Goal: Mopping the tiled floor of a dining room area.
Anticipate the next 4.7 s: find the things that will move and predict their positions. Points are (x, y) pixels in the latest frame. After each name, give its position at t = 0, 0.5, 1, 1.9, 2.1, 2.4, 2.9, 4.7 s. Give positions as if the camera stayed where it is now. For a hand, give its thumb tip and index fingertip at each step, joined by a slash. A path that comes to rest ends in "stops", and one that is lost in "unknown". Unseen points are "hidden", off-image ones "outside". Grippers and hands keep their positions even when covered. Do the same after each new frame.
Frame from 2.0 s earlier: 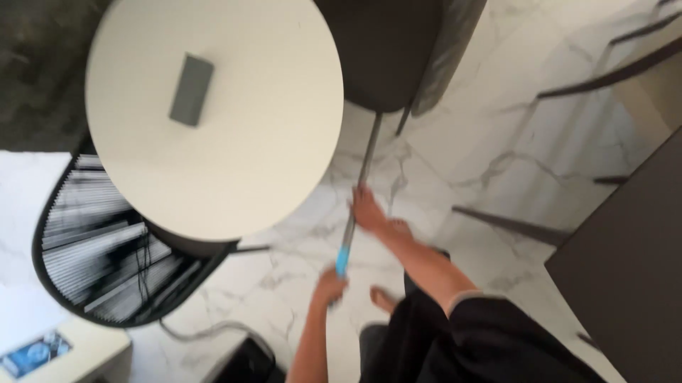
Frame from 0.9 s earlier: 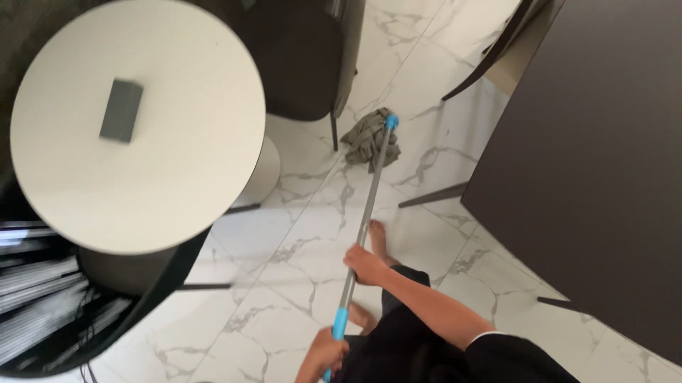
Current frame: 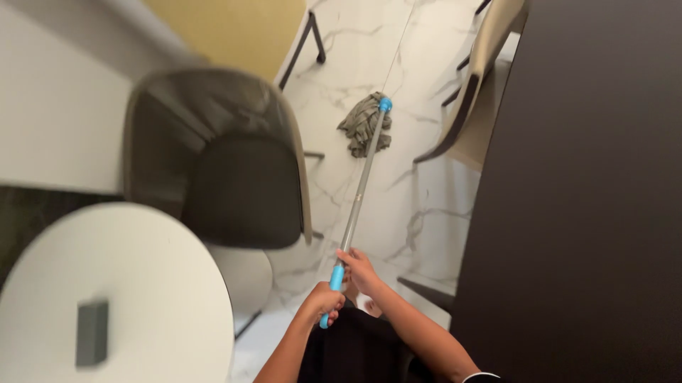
string mop with grey and blue handle: (362, 187) (376, 103) (401, 18) outside outside outside outside outside
left hand: (342, 300)/(339, 300) (355, 194)/(352, 196) (388, 100)/(386, 100) outside outside outside outside unknown
right hand: (340, 249)/(341, 248) (355, 159)/(361, 158) (382, 73)/(391, 74) outside outside outside outside outside

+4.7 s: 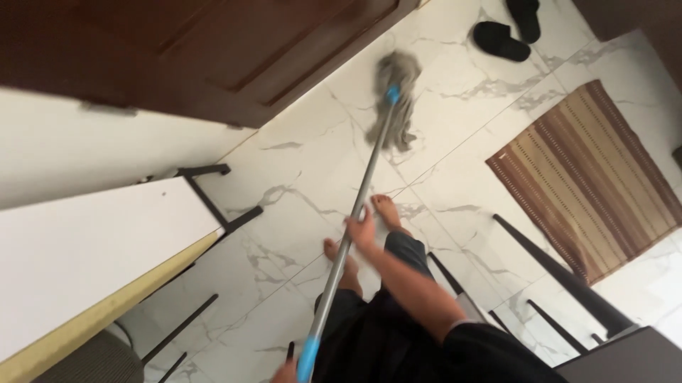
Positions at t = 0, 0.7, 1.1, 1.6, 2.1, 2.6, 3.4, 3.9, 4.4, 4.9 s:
string mop with grey and blue handle: (365, 186) (444, 86) (317, 186) (234, 267) (315, 204) (390, 117) (237, 284) (279, 253) (356, 209) (231, 268)
right hand: (347, 218)/(363, 206) (406, 130)/(422, 123) (285, 267)/(313, 245) (240, 382)/(216, 381) (313, 285)/(305, 276) (374, 186)/(370, 175) (269, 341)/(261, 338) (311, 325)/(305, 315) (364, 241)/(364, 240) (263, 286)/(267, 286)

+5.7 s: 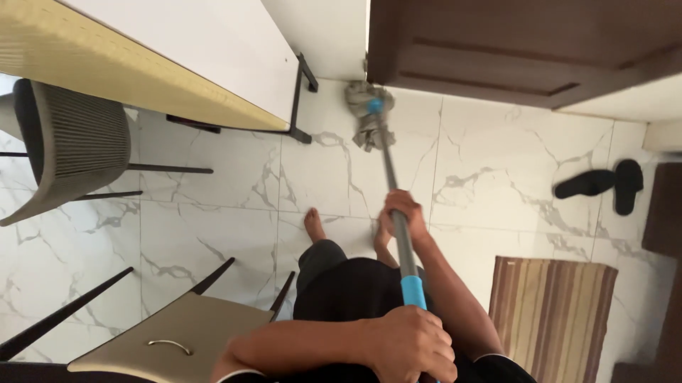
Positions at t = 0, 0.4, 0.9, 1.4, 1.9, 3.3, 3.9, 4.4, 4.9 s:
string mop with grey and blue handle: (389, 170) (471, 180) (343, 160) (370, 174) (491, 185) (384, 209) (482, 222) (273, 217) (293, 230)
left hand: (433, 376)/(431, 374) (446, 331)/(428, 327) (431, 354)/(414, 350) (437, 369)/(416, 368) (435, 313)/(420, 311) unknown
right hand: (386, 214)/(388, 209) (448, 207)/(452, 206) (357, 189)/(363, 189) (374, 212)/(377, 211) (452, 215)/(456, 214) (331, 234)/(336, 234) (428, 228)/(433, 232) (213, 211)/(214, 221) (227, 229)/(230, 223)

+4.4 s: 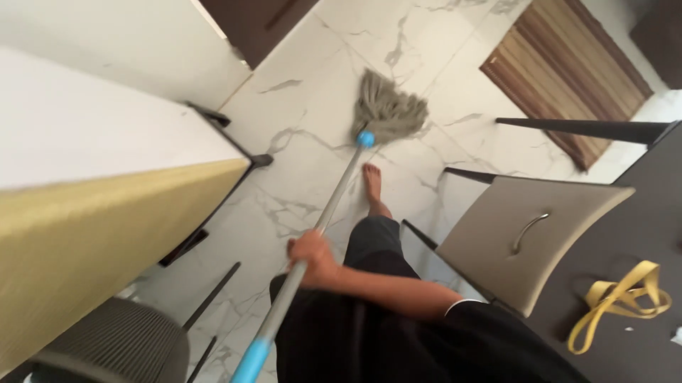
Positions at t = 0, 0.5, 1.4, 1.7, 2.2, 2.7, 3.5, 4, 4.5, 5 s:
string mop with grey and blue handle: (331, 207) (351, 205) (419, 194) (295, 270) (322, 286) (429, 271) (243, 321) (278, 358) (352, 351) (312, 338)
right hand: (289, 258)/(300, 262) (311, 263)/(307, 256) (369, 214)/(377, 216) (254, 299)/(260, 298) (275, 308)/(276, 299) (379, 256)/(385, 259) (191, 365)/(199, 367) (239, 361)/(239, 348) (315, 319)/(320, 310) (274, 326)/(279, 315)

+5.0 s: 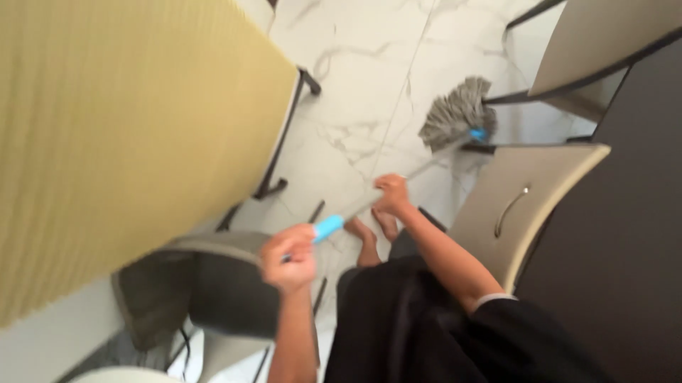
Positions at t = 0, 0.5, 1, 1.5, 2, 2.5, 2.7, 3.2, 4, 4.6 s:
string mop with grey and blue handle: (420, 169) (309, 223) (353, 317) (341, 338) (384, 380) outside outside outside outside (359, 359)
left hand: (284, 244)/(301, 247) outside outside outside outside outside outside outside outside outside
right hand: (377, 201)/(379, 188) (308, 265)/(313, 259) (336, 333)/(341, 330) (338, 332)/(346, 334) (363, 375)/(370, 376) outside outside outside outside outside

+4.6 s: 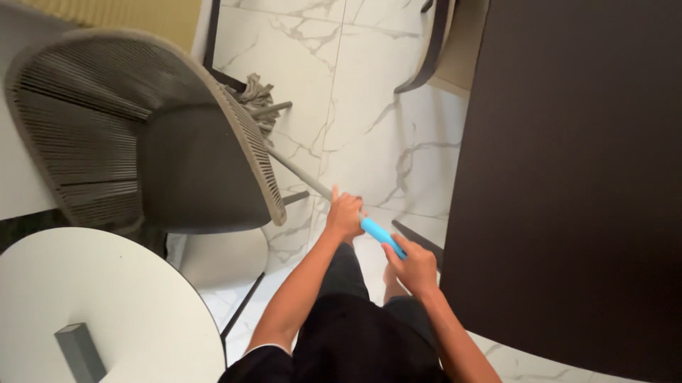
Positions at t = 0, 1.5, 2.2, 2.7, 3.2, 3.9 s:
string mop with grey and blue handle: (304, 176) outside outside (345, 361) (242, 324) outside
left hand: (366, 215)/(360, 212) outside outside outside (316, 344)/(305, 329) outside
right hand: (385, 248)/(394, 238) outside outside unknown

